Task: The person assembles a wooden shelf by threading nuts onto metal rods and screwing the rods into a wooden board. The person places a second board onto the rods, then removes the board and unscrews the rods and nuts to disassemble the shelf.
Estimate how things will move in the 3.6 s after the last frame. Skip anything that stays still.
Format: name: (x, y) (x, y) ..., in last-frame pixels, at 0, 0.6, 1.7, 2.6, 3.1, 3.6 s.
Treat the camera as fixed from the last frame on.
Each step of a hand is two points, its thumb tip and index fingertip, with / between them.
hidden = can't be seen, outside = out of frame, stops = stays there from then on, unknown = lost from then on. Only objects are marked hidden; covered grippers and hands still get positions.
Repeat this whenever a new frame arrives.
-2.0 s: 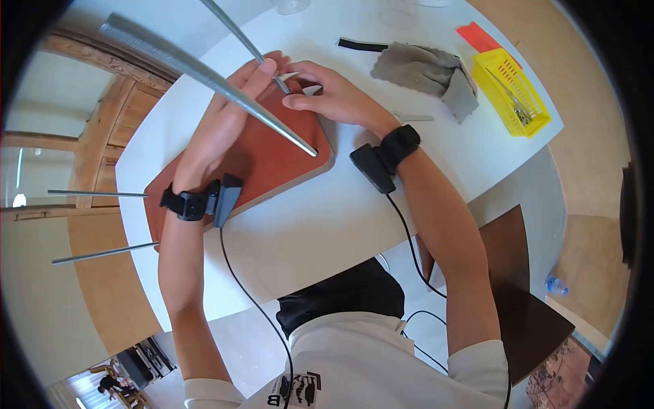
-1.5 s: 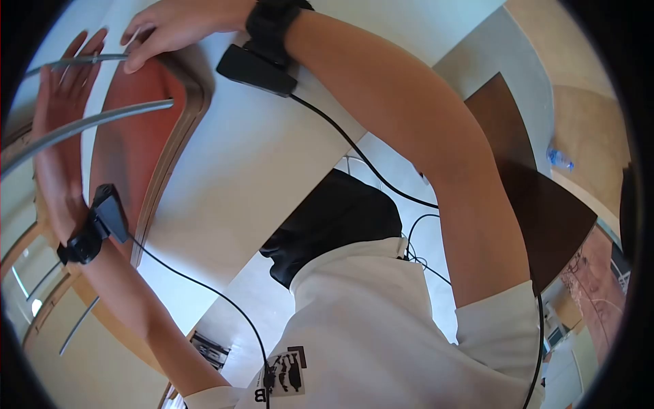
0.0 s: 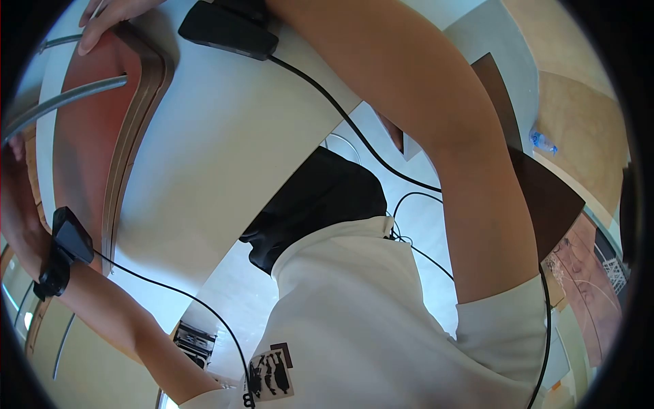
right hand: (41, 126)/(79, 72) (80, 53)/(81, 25) (88, 57)/(90, 20) (78, 51)/(83, 25) (71, 58)/(80, 29) (71, 59)/(81, 32)

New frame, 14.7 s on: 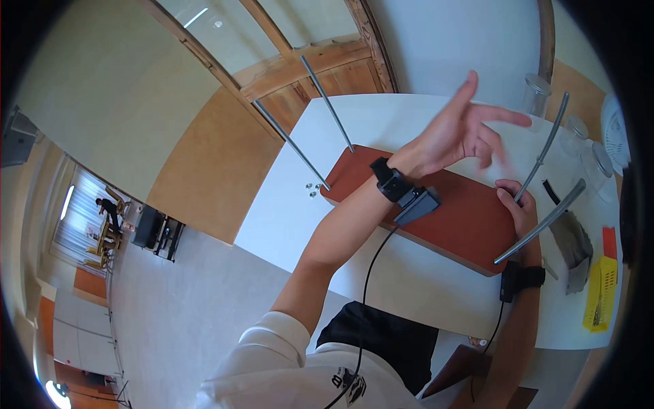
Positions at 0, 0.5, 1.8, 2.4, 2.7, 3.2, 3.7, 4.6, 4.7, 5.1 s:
small silver hex nut: (540, 161) (536, 165) hidden hidden hidden hidden hidden (524, 138) stops
left hand: (466, 70)/(518, 130) (532, 90)/(569, 174) (547, 125)/(547, 144) (532, 122)/(530, 131) (522, 106)/(523, 132) (525, 110)/(527, 115) (522, 109)/(525, 128) (521, 108)/(522, 127) (520, 105)/(524, 119) (514, 102)/(521, 124)

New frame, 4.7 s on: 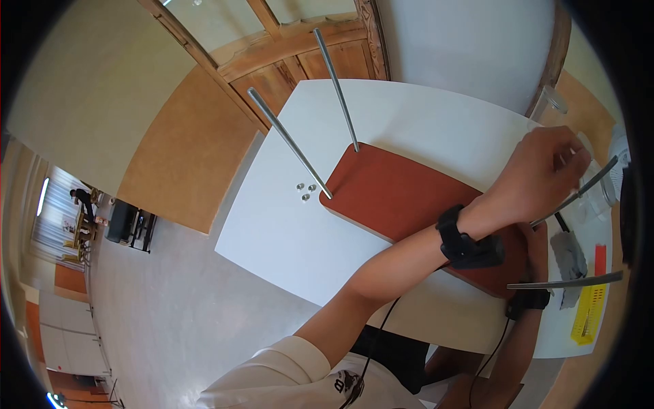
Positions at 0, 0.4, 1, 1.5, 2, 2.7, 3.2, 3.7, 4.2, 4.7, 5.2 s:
small silver hex nut: (579, 192) (580, 192) (585, 200) (581, 197) hidden hidden hidden hidden hidden hidden (591, 184)
left hand: (584, 161)/(576, 167) (579, 155)/(574, 174) (590, 161)/(587, 174) (585, 158)/(585, 164) (560, 155)/(561, 165) (467, 201)/(467, 192) (404, 226)/(403, 210) (450, 232)/(440, 209) (425, 218)/(423, 216) (454, 180)/(461, 190) (539, 88)/(564, 142)

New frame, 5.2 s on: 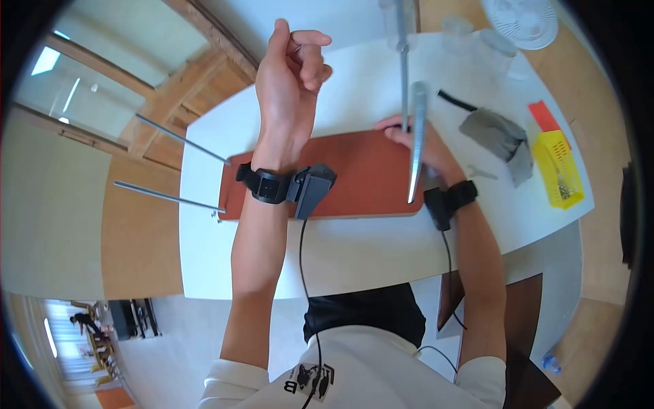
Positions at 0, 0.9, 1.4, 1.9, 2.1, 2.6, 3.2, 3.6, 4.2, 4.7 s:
small silver hex nut: (403, 47) (398, 38) (401, 30) (399, 23) (394, 31) (398, 13) (391, 12) (386, 2) outside hidden
left hand: (274, 26)/(308, 47) outside/(331, 25) (242, 5)/(302, 34) (225, 9)/(305, 26) outside/(367, 8) outside outside outside outside (420, 2)/(375, 2)

